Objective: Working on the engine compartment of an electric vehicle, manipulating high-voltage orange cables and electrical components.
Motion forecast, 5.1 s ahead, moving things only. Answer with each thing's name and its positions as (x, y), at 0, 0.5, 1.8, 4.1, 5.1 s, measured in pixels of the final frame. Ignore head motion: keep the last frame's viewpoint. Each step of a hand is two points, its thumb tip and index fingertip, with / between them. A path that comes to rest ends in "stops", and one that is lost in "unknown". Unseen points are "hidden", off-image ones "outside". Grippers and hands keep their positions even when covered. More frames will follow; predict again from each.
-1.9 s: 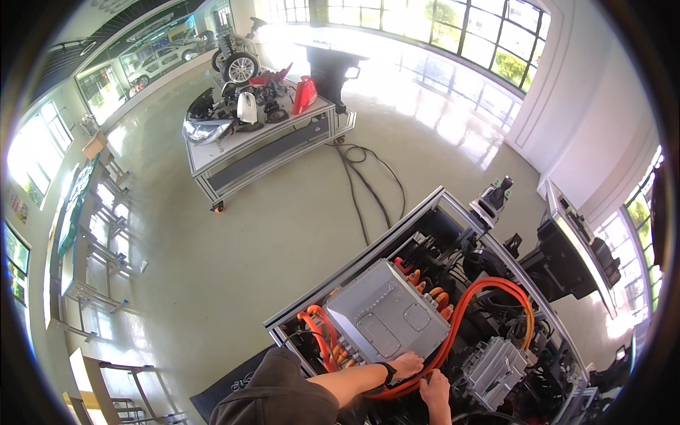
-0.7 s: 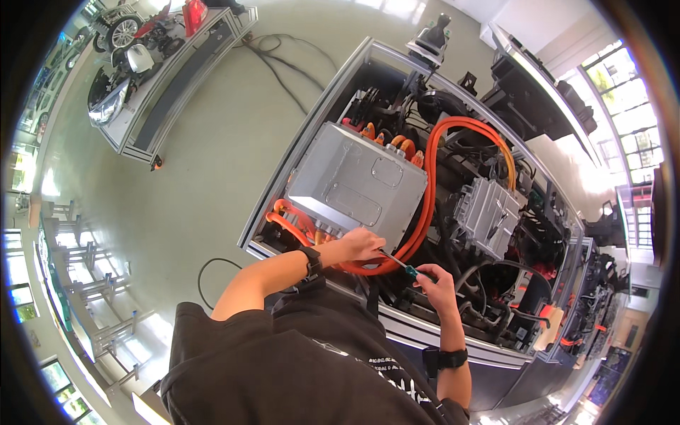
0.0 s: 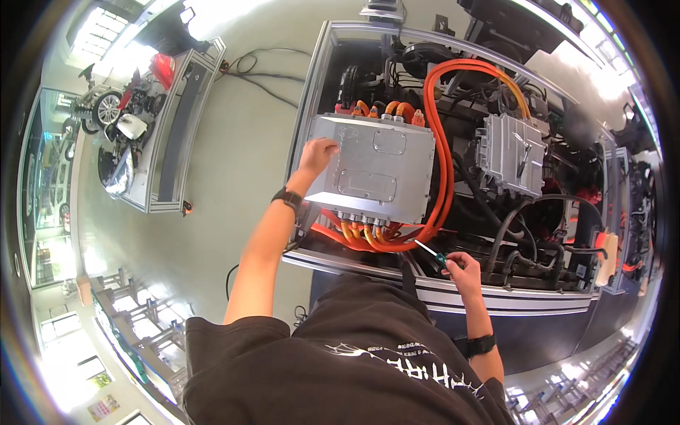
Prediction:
green-handled screwdriver: (437, 255) (434, 259) (438, 260) hidden (450, 175)
left hand: (336, 145)/(338, 142) (337, 131)/(339, 129) (335, 127)/(337, 125) unknown
right hand: (449, 259)/(449, 255) (443, 269)/(443, 265) (445, 268)/(445, 264) (464, 264)/(462, 260) (457, 170)/(455, 169)

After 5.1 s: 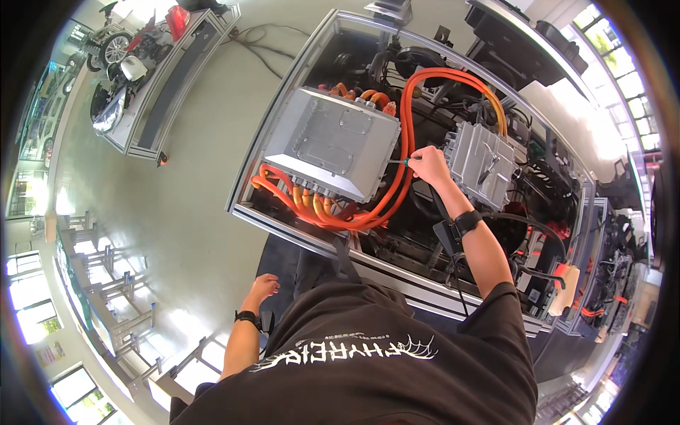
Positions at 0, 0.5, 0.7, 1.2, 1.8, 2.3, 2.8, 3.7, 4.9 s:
left hand: (275, 280)/(278, 276) (269, 267)/(272, 261) (271, 267)/(274, 262) (270, 266)/(273, 261) (274, 256)/(277, 251) (314, 193)/(316, 187) (365, 184)/(369, 182) (416, 133)/(418, 129) (426, 134)/(424, 145)
right hand: (413, 157)/(412, 158) (412, 156)/(412, 158) (413, 157)/(412, 159) (411, 157)/(411, 158) (401, 148)/(402, 145) (396, 147)/(391, 144) (394, 151)/(392, 151) (388, 146)/(387, 139) (396, 149)/(396, 152)

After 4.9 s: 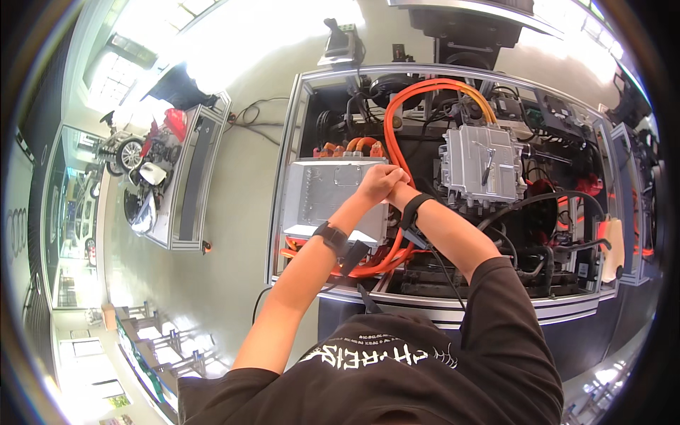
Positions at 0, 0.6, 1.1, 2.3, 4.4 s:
left hand: (403, 165)/(407, 176) (396, 183)/(395, 182) (421, 180)/(423, 182) (418, 178)/(414, 179) (389, 194)/(391, 189)
right hand: (394, 185)/(396, 187) (389, 174)/(392, 176) (409, 174)/(411, 178) (393, 181)/(394, 177) (389, 188)/(396, 185)

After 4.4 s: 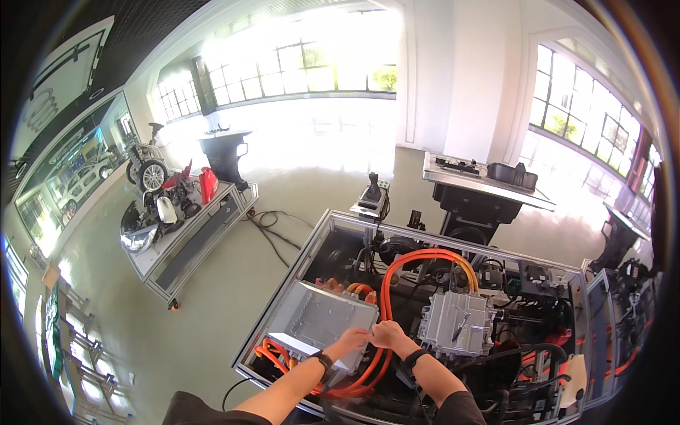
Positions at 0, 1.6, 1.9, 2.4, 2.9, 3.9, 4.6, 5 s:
right hand: (371, 330)/(377, 329) (358, 338)/(366, 335) (364, 328)/(375, 324) (362, 328)/(371, 324) (363, 324)/(372, 322) (351, 328)/(359, 324) (364, 325)/(376, 323) (366, 324)/(376, 322)

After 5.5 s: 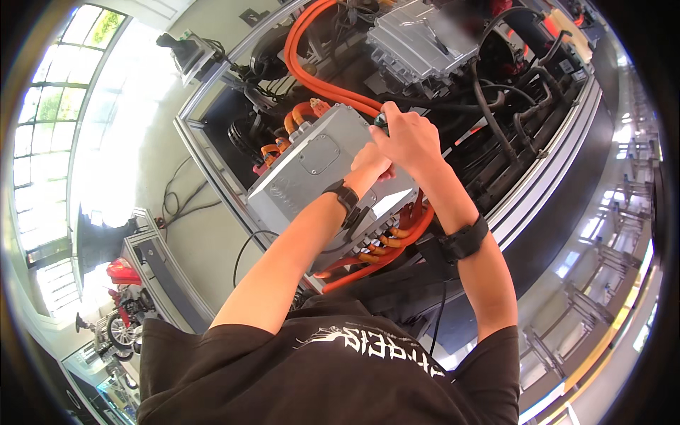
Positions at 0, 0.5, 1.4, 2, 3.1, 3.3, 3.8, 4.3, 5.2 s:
green-handled screwdriver: (380, 122) (392, 130) (394, 127) (392, 133) (387, 133) (392, 131) hidden hidden (403, 122)
left hand: (397, 146)/(394, 164) (399, 152)/(397, 169) (491, 314)/(475, 329) (385, 143)/(378, 134) (390, 142)/(387, 139) (390, 139)/(388, 138) (388, 140)/(386, 136) (387, 144)/(385, 141) (393, 139)/(392, 136)
right hand: (378, 126)/(392, 118) (394, 124)/(404, 116) (396, 122)/(407, 116) (398, 130)/(391, 120) (400, 130)/(397, 121) (405, 127)/(394, 117) (380, 113)/(394, 108) (400, 135)/(395, 126) (412, 126)/(415, 118)

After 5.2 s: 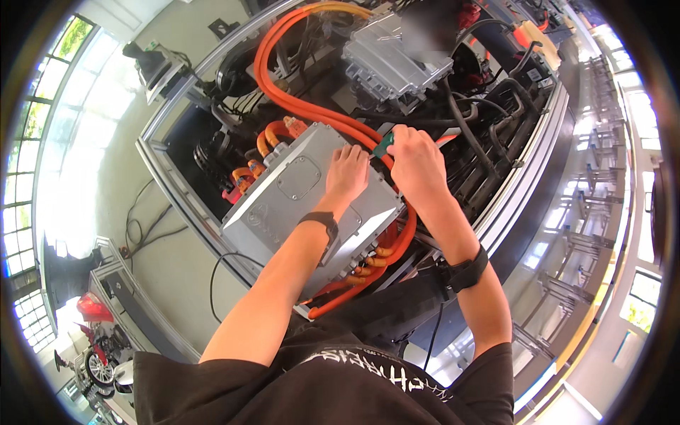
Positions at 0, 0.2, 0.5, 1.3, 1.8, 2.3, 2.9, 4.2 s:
green-handled screwdriver: (381, 149) hidden hidden hidden (367, 163) (366, 164) (366, 164) (369, 156)
left hand: (363, 164)/(362, 161) (354, 175)/(354, 168) (359, 173)/(354, 159) (355, 173)/(358, 160) (361, 168)/(357, 164) stops
right hand: (390, 152)/(394, 145) (374, 171)/(378, 156) (359, 162)/(372, 157) (364, 154)/(387, 157) (372, 157)/(375, 145) (364, 157)/(384, 156) (379, 162)/(371, 139) (372, 157)/(388, 152)

